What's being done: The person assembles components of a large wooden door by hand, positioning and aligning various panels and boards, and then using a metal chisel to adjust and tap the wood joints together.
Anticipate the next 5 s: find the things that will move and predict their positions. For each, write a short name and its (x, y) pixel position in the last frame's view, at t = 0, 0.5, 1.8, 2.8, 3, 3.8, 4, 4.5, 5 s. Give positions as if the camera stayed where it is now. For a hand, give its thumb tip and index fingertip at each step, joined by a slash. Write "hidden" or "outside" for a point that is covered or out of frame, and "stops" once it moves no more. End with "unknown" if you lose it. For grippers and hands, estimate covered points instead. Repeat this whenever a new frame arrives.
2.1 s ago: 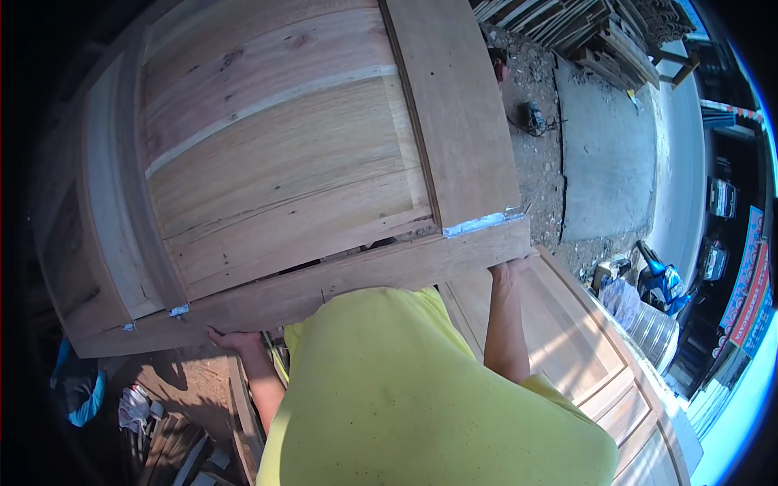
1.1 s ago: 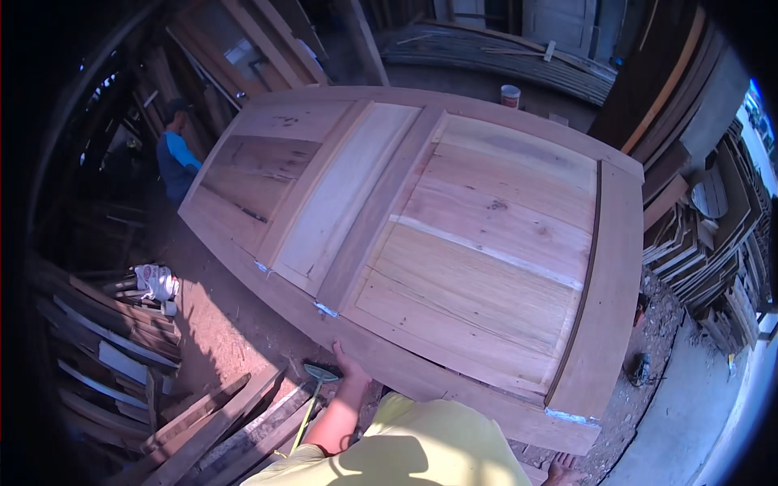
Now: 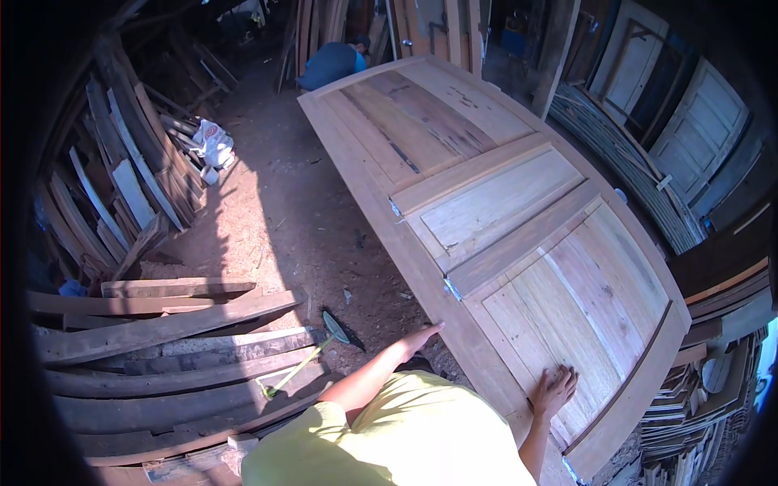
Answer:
dark metal hammer: hidden hidden (281, 133) (437, 237) (534, 383) outside outside outside outside
left hand: (443, 323)/(440, 326) (377, 257)/(377, 258) (308, 176)/(312, 185) (395, 251)/(408, 250) (492, 348)/(496, 345) (625, 443)/(623, 431) (627, 438)/(622, 425) stops
right hand: (548, 372)/(565, 368) (553, 365)/(572, 369) (560, 371)/(576, 371) (560, 361)/(589, 345) (516, 396)/(542, 374) outside outside outside outside

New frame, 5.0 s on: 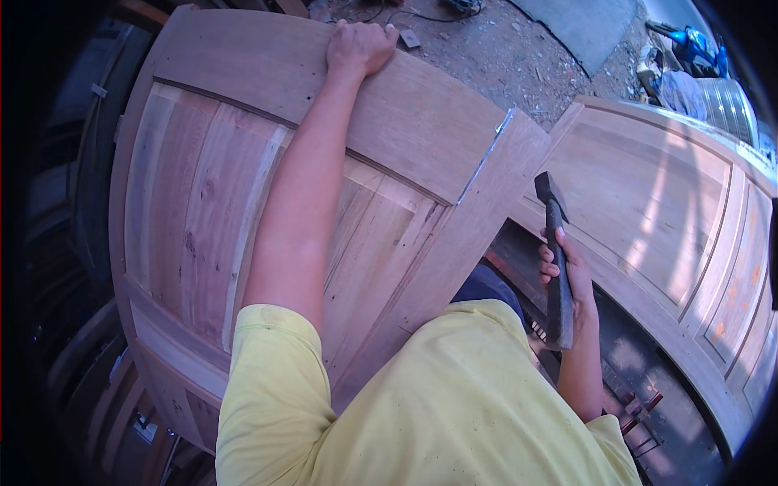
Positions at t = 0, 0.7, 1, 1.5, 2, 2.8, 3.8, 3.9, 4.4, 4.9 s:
dark metal hammer: (557, 258) (523, 268) (556, 254) (553, 246) (542, 239) (545, 250) (542, 251) (555, 244) (563, 242) (546, 237)
left hand: (390, 25)/(371, 39) (399, 21)/(379, 37) (395, 21)/(378, 38) (394, 22)/(377, 37) (395, 19)/(376, 35) (489, 138)/(454, 102) (521, 91)/(478, 75) (509, 80)/(470, 75) (501, 73)/(468, 75) (504, 71)/(474, 77)
right hand: (562, 228)/(545, 232) (526, 225)/(517, 237) (562, 221)/(552, 231) (562, 213)/(556, 226) (546, 196)/(545, 218) (541, 227)/(533, 241) (543, 220)/(523, 229) (563, 221)/(545, 233) (567, 222)/(553, 236) (548, 208)/(538, 223)

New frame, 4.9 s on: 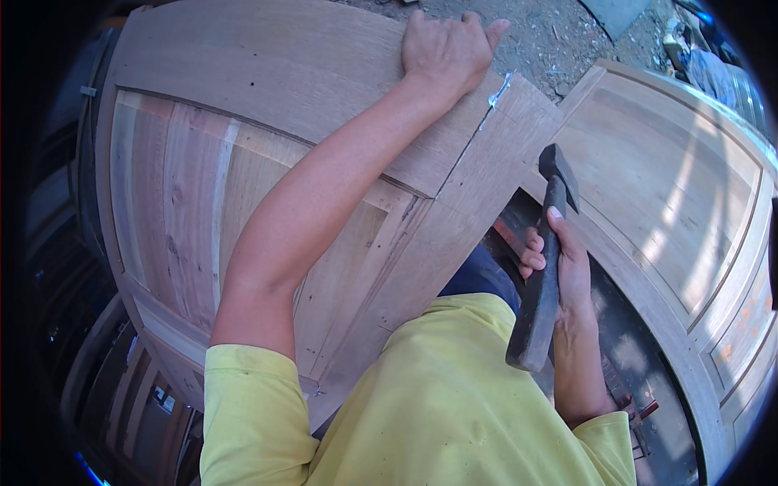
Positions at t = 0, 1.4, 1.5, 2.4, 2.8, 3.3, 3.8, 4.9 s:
large wooden panel door: (213, 267) (213, 267) (213, 267) (213, 267) (213, 267) (236, 275) (234, 259) (255, 249)
dark metal hammer: (546, 253) (513, 313) (534, 306) (510, 164) (329, 266) (339, 293) (368, 305) (554, 253)
left hand: (500, 26)/(463, 35) (492, 10)/(457, 23) (489, 9)/(457, 24) (313, 318)/(283, 310) (347, 374)/(331, 385) (345, 375)/(334, 352) (341, 374)/(322, 362) (340, 374)/(333, 359)
right hand: (555, 207)/(542, 223) (515, 261)/(505, 281) (545, 271)/(527, 285) (483, 166)/(485, 152) (348, 276)/(346, 257) (372, 298)/(364, 282) (393, 317)/(385, 303) (546, 226)/(547, 228)

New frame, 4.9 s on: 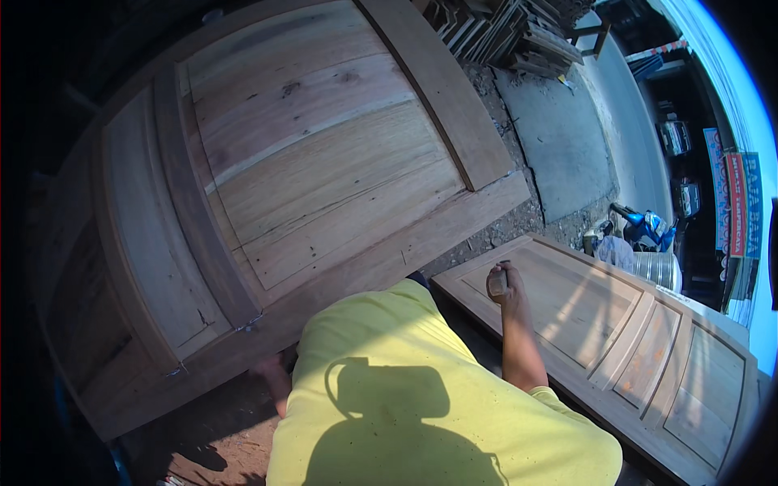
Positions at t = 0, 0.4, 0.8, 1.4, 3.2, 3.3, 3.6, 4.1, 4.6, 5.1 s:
large wooden panel door: (225, 194) (215, 199) (245, 233) (259, 242) (216, 214) (217, 215) (215, 219) (186, 196) (171, 201) (186, 202)
dark metal hammer: (498, 282) (494, 269) (505, 282) (524, 269) (520, 269) (526, 268) (542, 248) (454, 144) (309, 185) (278, 194)
left hand: (236, 355)/(238, 333) (236, 356)/(238, 335) (242, 380)/(246, 362) (236, 382)/(239, 363) (232, 364)/(237, 343) (233, 365)/(237, 345) (239, 362)/(240, 349) (255, 338)/(253, 322) (259, 323)/(261, 313) (260, 323)/(263, 304)
right hand: (499, 260)/(498, 263) (487, 249)/(488, 255) (500, 253)/(495, 258) (514, 248)/(514, 253) (522, 250)/(516, 247) (526, 244)/(521, 244) (542, 222)/(541, 222) (460, 154)/(457, 134) (291, 197)/(250, 181) (230, 378)/(186, 373)

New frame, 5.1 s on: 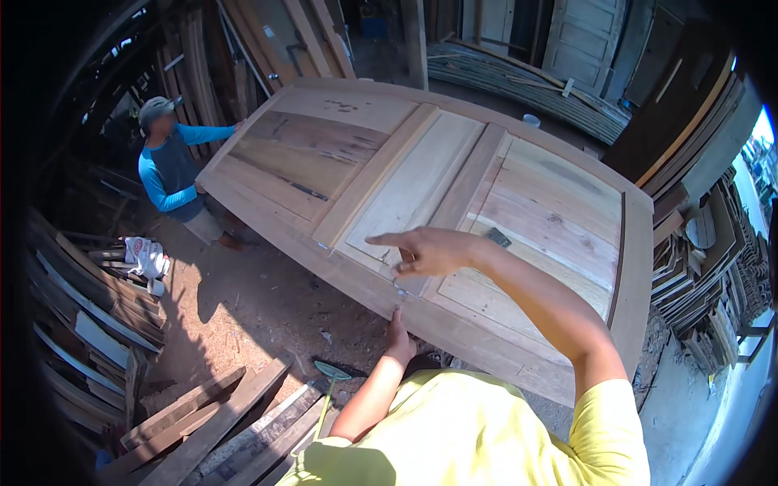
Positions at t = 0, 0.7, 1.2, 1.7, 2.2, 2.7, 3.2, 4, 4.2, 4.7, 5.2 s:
large wooden panel door: (444, 207) (471, 208) (528, 236) (529, 237) (526, 231) (532, 253) (530, 242) (528, 226) (498, 215) (537, 212) (566, 210)
left hand: (401, 305)/(412, 303) (381, 302)/(398, 302) (487, 344)/(476, 351) (493, 340)/(486, 342) (497, 357)/(488, 351) (501, 388)/(487, 379) (518, 458)/(508, 451) (547, 422)/(549, 402) (537, 449)/(531, 434) (554, 421)/(555, 400) (545, 428)/(545, 412)
right hand: (402, 272)/(381, 240) (625, 435)/(631, 429) (537, 475)/(536, 474) (517, 476)/(514, 475) (540, 472)/(538, 471) (630, 398)/(627, 395) (642, 331)/(633, 332) (640, 302)/(626, 306) (636, 283)/(623, 286) (632, 289)/(621, 292) (634, 296)/(625, 299)

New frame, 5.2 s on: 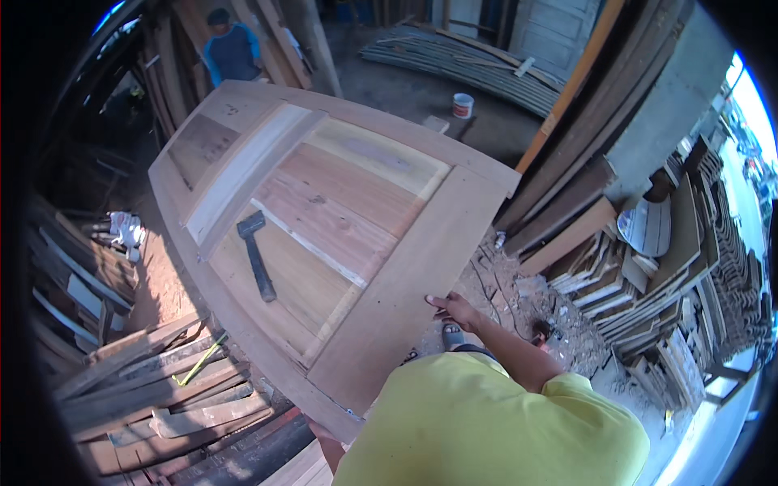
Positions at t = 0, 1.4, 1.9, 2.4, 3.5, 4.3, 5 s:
small wooden block: (489, 364) (489, 364) (489, 364) (490, 369) (530, 365) (400, 323) (399, 339)
left hand: (301, 412)/(317, 399) (432, 266)/(415, 239) (423, 289)/(397, 262) (388, 270)/(354, 253) (433, 265)/(417, 240) (414, 315)/(380, 302) (387, 336)/(359, 334)
right hand: (425, 301)/(431, 302) (488, 383)/(489, 384) (481, 370)/(483, 371) (484, 371)/(498, 370) (528, 368)/(520, 369) (412, 311)/(405, 314) (397, 318)/(397, 312)

